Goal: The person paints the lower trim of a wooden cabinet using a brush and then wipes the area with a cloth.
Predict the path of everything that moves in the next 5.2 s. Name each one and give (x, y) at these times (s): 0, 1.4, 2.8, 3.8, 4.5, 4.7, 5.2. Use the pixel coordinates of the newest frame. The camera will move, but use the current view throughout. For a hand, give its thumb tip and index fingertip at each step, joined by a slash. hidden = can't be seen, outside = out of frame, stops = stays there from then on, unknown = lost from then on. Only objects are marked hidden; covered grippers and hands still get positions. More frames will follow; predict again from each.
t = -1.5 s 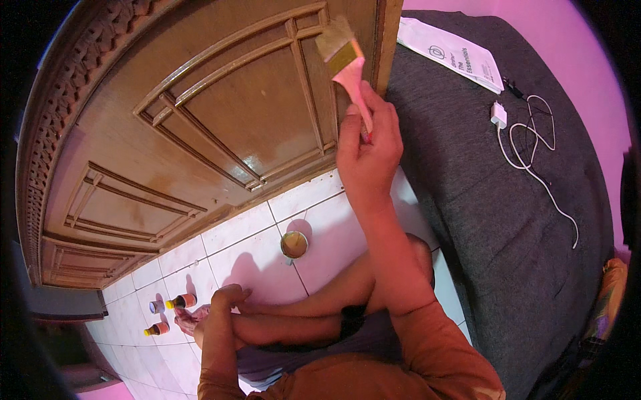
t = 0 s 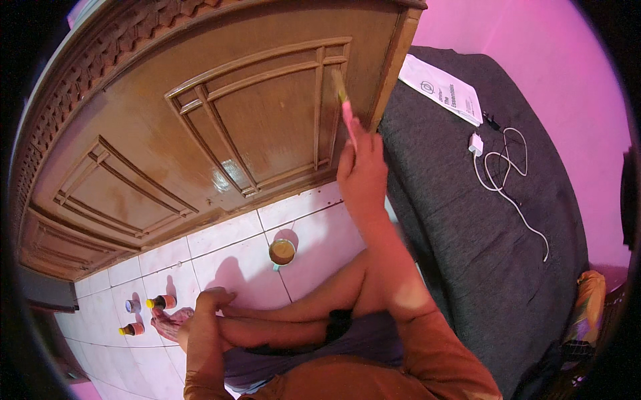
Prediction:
pink-handled paintbrush: (347, 108) (355, 90) (331, 181) (339, 153) (346, 164) (341, 156) (355, 104)
left hand: (237, 295)/(225, 307) (235, 295)/(223, 305) (230, 294)/(219, 303) (230, 291)/(223, 303) (241, 291)/(231, 300) (240, 291)/(230, 299) (245, 291)/(236, 291)
right hand: (355, 144)/(358, 120) (363, 137)/(365, 108) (340, 204)/(339, 186) (350, 183)/(350, 165) (359, 184)/(356, 169) (352, 175)/(349, 159) (365, 138)/(369, 116)

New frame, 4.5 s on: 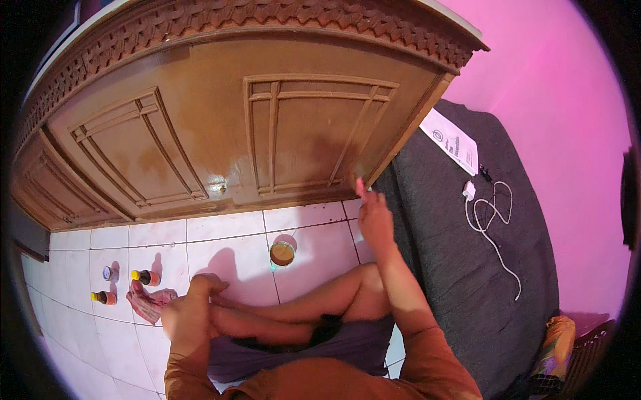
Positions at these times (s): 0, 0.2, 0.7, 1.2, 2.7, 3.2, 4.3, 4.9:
pink-handled paintbrush: (360, 186) (357, 179) (386, 138) (381, 132) (386, 134) (397, 142) (377, 136) (382, 143)
right hand: (367, 205)/(367, 193) (362, 196)/(363, 183) (387, 167)/(394, 150) (384, 166)/(390, 143) (389, 166)/(392, 145) (394, 167)/(400, 151) (372, 161)/(382, 148) (382, 168)/(391, 154)

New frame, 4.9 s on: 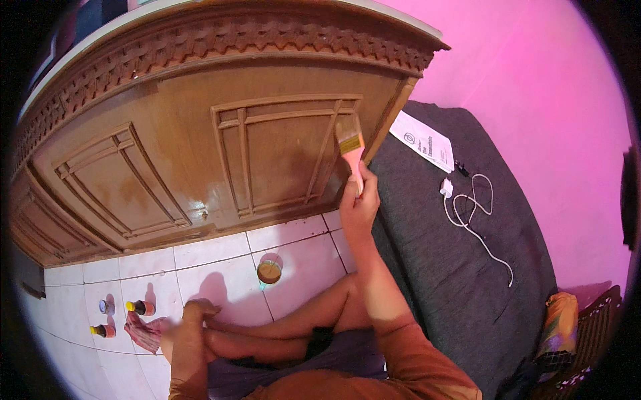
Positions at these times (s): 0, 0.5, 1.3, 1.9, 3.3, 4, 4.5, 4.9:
pink-handled paintbrush: (353, 155) (327, 201) (350, 154) (323, 214) (321, 204) (352, 168) (350, 180) (381, 128)
left hand: (222, 310)/(209, 316) (208, 305)/(206, 316) (209, 311)/(195, 322) (214, 310)/(201, 321) stops
right hand: (355, 179)/(362, 164) (332, 217)/(334, 209) (352, 181)/(358, 169) (325, 225)/(328, 219) (322, 214)/(326, 209) (359, 189)/(364, 176) (355, 196)/(358, 184) (384, 156)/(388, 143)

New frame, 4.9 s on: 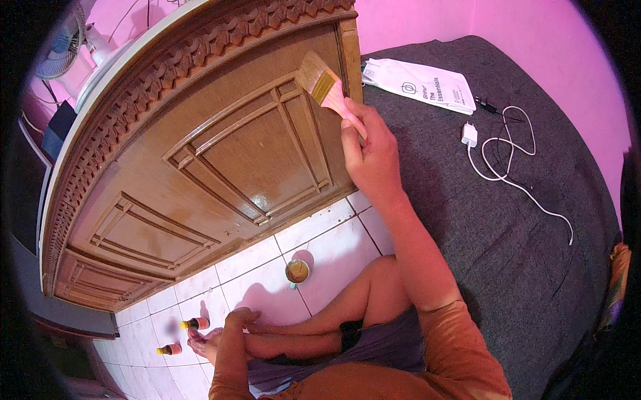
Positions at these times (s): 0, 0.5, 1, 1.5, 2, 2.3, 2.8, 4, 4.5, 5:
pink-handled paintbrush: (333, 97) (341, 161) (332, 136) (343, 203) (340, 197) (341, 195) (335, 198) (298, 270) stops
right hand: (350, 128)/(350, 110) (351, 177)/(351, 167) (344, 157)/(347, 145) (350, 208)/(349, 208) (343, 202)/(345, 200) (342, 205)/(344, 201) (338, 207)/(339, 203) (306, 266)/(306, 264) (298, 266)/(308, 266) (300, 265)/(306, 263)

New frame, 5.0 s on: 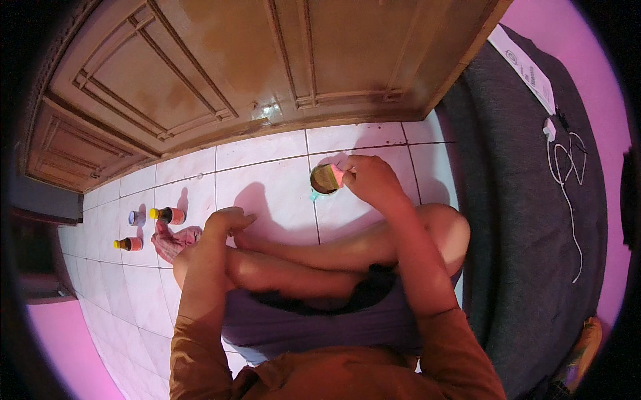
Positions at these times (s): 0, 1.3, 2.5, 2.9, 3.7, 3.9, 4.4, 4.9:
pink-handled paintbrush: (338, 174) (393, 125) (393, 118) (400, 118) stops
right hand: (341, 171)/(346, 172) (413, 142)/(404, 141) (396, 128)/(400, 127) (401, 129)/(404, 128) stops

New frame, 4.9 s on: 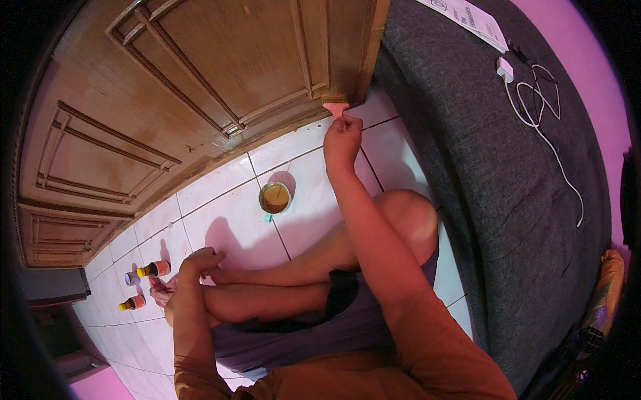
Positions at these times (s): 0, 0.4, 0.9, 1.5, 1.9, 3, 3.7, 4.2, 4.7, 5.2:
pink-handled paintbrush: (335, 108) (323, 110) (333, 108) (324, 112) (332, 109) (324, 120) (319, 118) (313, 123) (295, 128) (328, 116)
left hand: (225, 252)/(214, 261) (226, 252)/(214, 261) (225, 252)/(213, 262) (226, 252)/(214, 262) (224, 253)/(213, 263) (226, 253)/(214, 262) (226, 252)/(214, 261) (225, 252)/(214, 263) (232, 246)/(220, 248) (277, 213)/(271, 214)
right hand: (337, 120)/(341, 118) (334, 119)/(339, 118) (337, 119)/(340, 117) (333, 122)/(335, 121) (335, 121)/(337, 121) (334, 128)/(337, 127) (331, 126)/(330, 127) (323, 128)/(325, 129) (307, 135)/(307, 132) (330, 124)/(332, 122)

